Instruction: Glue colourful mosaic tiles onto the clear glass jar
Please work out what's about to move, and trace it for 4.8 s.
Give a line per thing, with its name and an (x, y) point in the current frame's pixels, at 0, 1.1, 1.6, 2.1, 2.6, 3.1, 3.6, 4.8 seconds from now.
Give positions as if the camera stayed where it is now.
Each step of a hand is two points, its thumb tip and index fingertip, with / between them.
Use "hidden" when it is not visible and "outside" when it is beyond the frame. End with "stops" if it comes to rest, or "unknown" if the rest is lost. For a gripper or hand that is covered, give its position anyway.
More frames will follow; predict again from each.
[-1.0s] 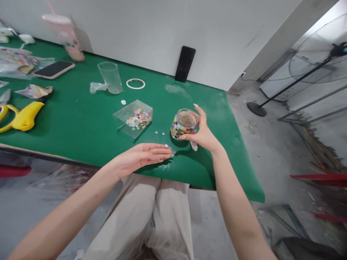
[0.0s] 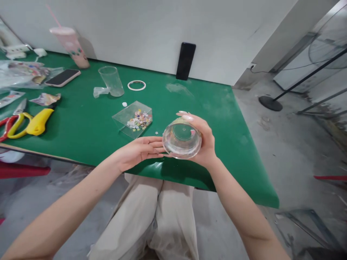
glass jar with mosaic tiles: (182, 139) (173, 148) (172, 150) (173, 150) (203, 123) (203, 126) (205, 125) (199, 127)
left hand: (161, 150)/(168, 142) (166, 149)/(170, 146) (167, 150)/(171, 149) (165, 151)/(169, 150) (173, 156)/(158, 154) (189, 155)/(171, 155) (193, 154)/(173, 157) (194, 142)/(181, 108)
right hand: (172, 156)/(190, 122) (168, 159)/(173, 133) (167, 160)/(171, 135) (167, 161)/(173, 136) (228, 119)/(198, 104) (224, 120)/(196, 109) (228, 120)/(197, 109) (221, 116)/(190, 115)

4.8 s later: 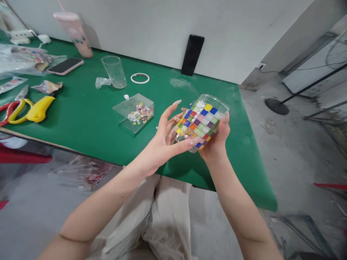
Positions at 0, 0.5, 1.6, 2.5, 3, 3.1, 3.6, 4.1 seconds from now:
glass jar with mosaic tiles: (201, 123) (195, 126) (181, 126) stops
clear plastic box of tiles: (134, 113) (134, 113) (134, 113) (144, 105) (147, 104) stops
left hand: (194, 138)/(183, 102) (152, 131)/(151, 121) (110, 127)/(112, 134) (150, 111)/(143, 108) (146, 117)/(145, 119) (145, 119)/(144, 123) (134, 122)/(135, 122) (144, 127)/(141, 129)
right hand: (226, 112)/(193, 109) (216, 117)/(189, 109) (172, 138)/(184, 114) (174, 140)/(184, 114) stops

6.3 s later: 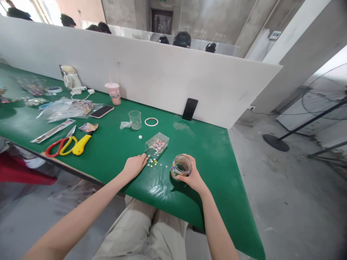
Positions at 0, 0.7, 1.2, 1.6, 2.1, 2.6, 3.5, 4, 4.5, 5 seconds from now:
pink glue tube: hidden (191, 175) (191, 175) (191, 175) (192, 173) (198, 175) (190, 192) (190, 190) (189, 187) (189, 186)
small pale mosaic tile: hidden (163, 170) (162, 167) (161, 167) (160, 166) (161, 167) (174, 178) (174, 176) stops
left hand: (148, 159)/(145, 162) (166, 171)/(162, 179) (164, 166)/(162, 177) (162, 168)/(158, 179) (161, 167)/(158, 178) (163, 169)/(161, 179) (176, 179)/(173, 190) unknown
right hand: (176, 178)/(184, 156) (163, 184)/(163, 174) (159, 185)/(163, 170) (174, 190)/(169, 195) (188, 175)/(196, 183) (196, 175)/(195, 184) (180, 181)/(179, 183) (179, 180)/(180, 187) (182, 177)/(180, 184) (182, 177)/(181, 182)

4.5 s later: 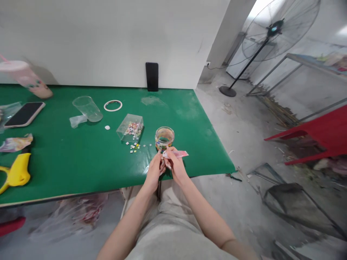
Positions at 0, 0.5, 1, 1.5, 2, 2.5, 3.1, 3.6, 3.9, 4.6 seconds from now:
pink glue tube: (177, 154) (176, 153) (178, 156) (182, 155) (180, 156) (181, 155) (181, 155) (181, 157) (182, 159) (188, 159)
left hand: (163, 151)/(164, 161) (162, 151)/(165, 159) (167, 157)/(165, 168) (159, 151)/(164, 167) (162, 155)/(163, 169) (164, 155)/(164, 170) (163, 155)/(164, 170) (163, 155)/(165, 170) (162, 156)/(164, 172) (161, 156)/(165, 173)
right hand: (168, 149)/(168, 155) (168, 149)/(168, 154) (172, 150)/(171, 156) (168, 153)/(171, 157) (167, 153)/(171, 160) (169, 152)/(173, 160) (169, 152)/(172, 159) (168, 153)/(171, 159) (170, 154)/(171, 161) (176, 154)/(179, 161)

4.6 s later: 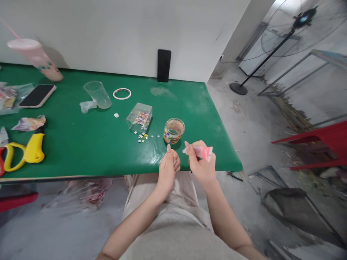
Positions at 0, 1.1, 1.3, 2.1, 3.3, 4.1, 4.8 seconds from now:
glass jar with mosaic tiles: (174, 131) (173, 132) (174, 131) (176, 138) (178, 140) (181, 142) (180, 143)
pink glue tube: (199, 152) (199, 142) stops
small pale mosaic tile: (169, 147) (148, 147) (146, 148) (161, 143) hidden hidden hidden
left hand: (172, 147)/(174, 163) (149, 145)/(153, 161) (149, 145)/(152, 161) (161, 146)/(162, 155) (169, 145)/(160, 155) (165, 143)/(157, 156) (166, 146)/(157, 158)
right hand: (187, 146)/(189, 153) (166, 144)/(181, 121) (166, 139)/(175, 124) (182, 132)/(171, 132) (184, 134)/(175, 134) (189, 134)/(176, 135) (189, 134)/(177, 135)

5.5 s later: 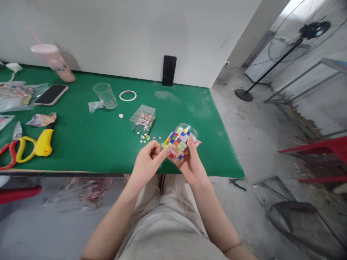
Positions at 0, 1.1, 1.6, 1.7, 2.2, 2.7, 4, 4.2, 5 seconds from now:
left hand: (168, 148)/(156, 156) (166, 149)/(158, 158) (168, 149)/(158, 158) (168, 150)/(158, 158) (166, 147)/(158, 158) (169, 150)/(158, 158) (175, 159)/(159, 164) (175, 159)/(159, 164) (171, 151)/(160, 161)

